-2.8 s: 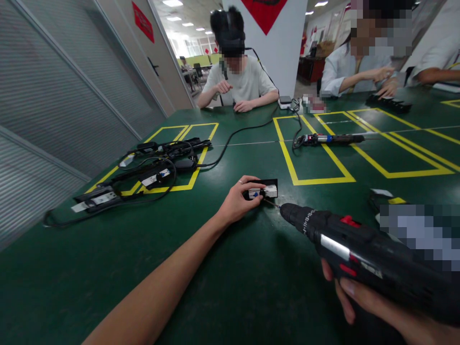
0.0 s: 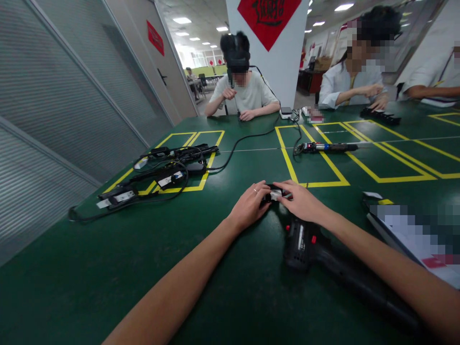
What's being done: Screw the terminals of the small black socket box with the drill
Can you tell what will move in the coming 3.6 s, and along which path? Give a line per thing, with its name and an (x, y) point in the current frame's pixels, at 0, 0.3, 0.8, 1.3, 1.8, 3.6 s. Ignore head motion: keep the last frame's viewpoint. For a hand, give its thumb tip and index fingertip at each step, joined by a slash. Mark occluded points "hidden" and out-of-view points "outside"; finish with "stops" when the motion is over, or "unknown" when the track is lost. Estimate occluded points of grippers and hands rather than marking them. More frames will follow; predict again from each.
small black socket box: (272, 192) (273, 192) (269, 193) (269, 194) (271, 194) (152, 248)
small black retaining clip: hidden hidden (253, 192) hidden hidden (190, 207)
left hand: (253, 203)/(255, 194) (253, 204)/(257, 195) (236, 201)/(237, 187) (176, 204)/(177, 199) (198, 205)/(196, 187) (171, 235)/(147, 207)

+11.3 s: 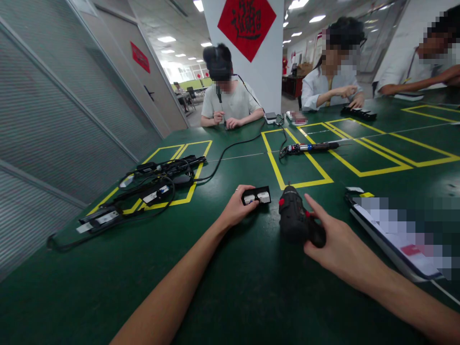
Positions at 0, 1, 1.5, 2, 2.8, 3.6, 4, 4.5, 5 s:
black and red cordless drill: (298, 220) (347, 226) (351, 226) (347, 231) (346, 230) stops
right hand: (293, 239)/(289, 193) (310, 234)/(299, 237) (316, 230)/(302, 235) (311, 242)/(301, 248) (309, 237)/(298, 239) (288, 231)/(284, 234) (299, 240)/(295, 250) (303, 243)/(297, 250) (308, 240)/(298, 250)

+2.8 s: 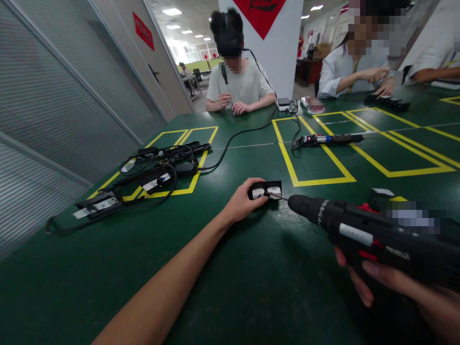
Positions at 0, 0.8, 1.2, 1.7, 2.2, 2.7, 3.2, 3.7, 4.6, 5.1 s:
right hand: (347, 258)/(327, 255) (326, 253)/(315, 252) (338, 265)/(328, 274) (340, 266)/(327, 270) (348, 264)/(330, 272) (341, 264)/(327, 272) (344, 266)/(329, 272) (343, 267)/(327, 269) (340, 264)/(325, 269) (336, 265)/(323, 271)

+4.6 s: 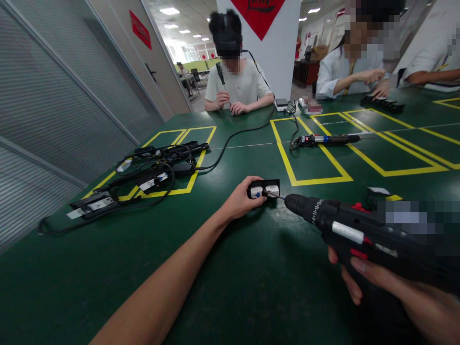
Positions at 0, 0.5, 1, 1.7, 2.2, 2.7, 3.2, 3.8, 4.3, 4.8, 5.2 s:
black and red cordless drill: (376, 244) (377, 248) (382, 245) (379, 246) (377, 247) (376, 248) (376, 250) (364, 271) (370, 258) (372, 255) (369, 249)
right hand: (336, 259)/(321, 265) (332, 260)/(320, 267) (342, 262)/(325, 263) (338, 263)/(322, 267) (342, 270)/(323, 261) (341, 269)/(323, 271) (334, 264)/(324, 276) (306, 285)/(293, 254) (320, 275)/(311, 274) (322, 265)/(315, 269) (325, 259)/(319, 272)

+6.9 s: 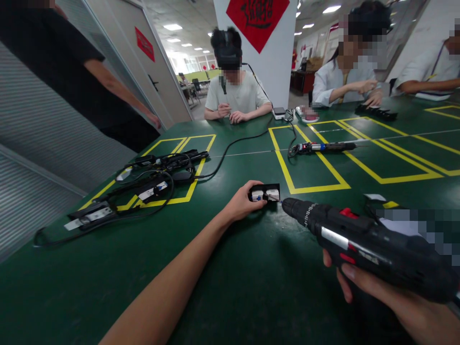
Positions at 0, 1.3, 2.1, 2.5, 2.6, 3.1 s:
right hand: (326, 254)/(318, 267) (330, 264)/(317, 268) stops

